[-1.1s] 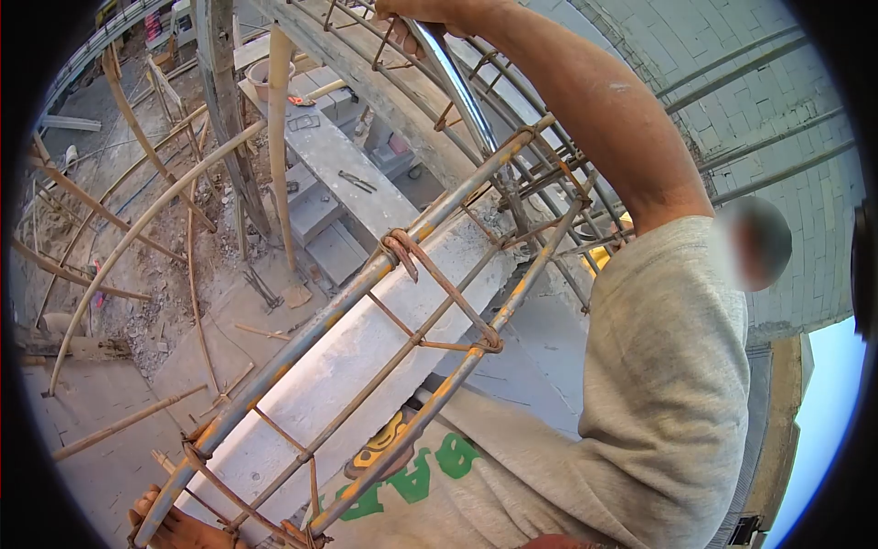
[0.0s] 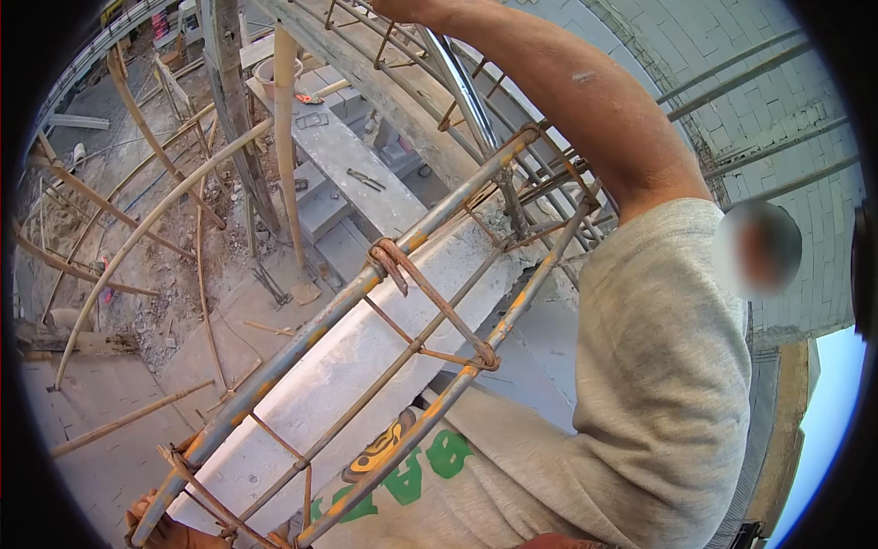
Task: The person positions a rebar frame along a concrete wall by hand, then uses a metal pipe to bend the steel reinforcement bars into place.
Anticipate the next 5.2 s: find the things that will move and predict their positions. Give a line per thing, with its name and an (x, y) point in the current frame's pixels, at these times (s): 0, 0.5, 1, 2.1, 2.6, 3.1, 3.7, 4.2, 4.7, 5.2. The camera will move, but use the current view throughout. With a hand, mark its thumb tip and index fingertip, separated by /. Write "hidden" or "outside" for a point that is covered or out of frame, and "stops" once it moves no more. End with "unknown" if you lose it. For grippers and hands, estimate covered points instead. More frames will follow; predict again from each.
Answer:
rusty rebar cage: (373, 350) (380, 346) (334, 397) (343, 387) hidden hidden (357, 402) (359, 399) (365, 405) (357, 404)
shiny metal pipe: (464, 96) (446, 93) (407, 80) (455, 48) hidden hidden (387, 104) (395, 99) (403, 108) (432, 86)
left hand: (117, 514)/(109, 476) (131, 513)/(122, 476) (157, 526)/(143, 485) (152, 521)/(142, 489) unknown
right hand: outside outside (294, 22)/(334, 28) outside unknown

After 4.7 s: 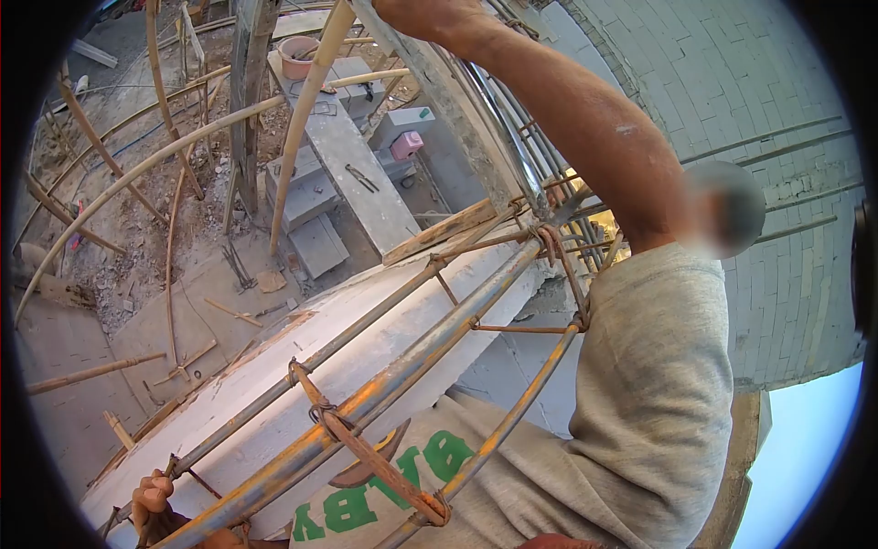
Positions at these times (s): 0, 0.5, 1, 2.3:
rusty rebar cage: (398, 384) (391, 382) (371, 355) (381, 364)
shiny metal pipe: (497, 121) (535, 113) (566, 121) (511, 100)

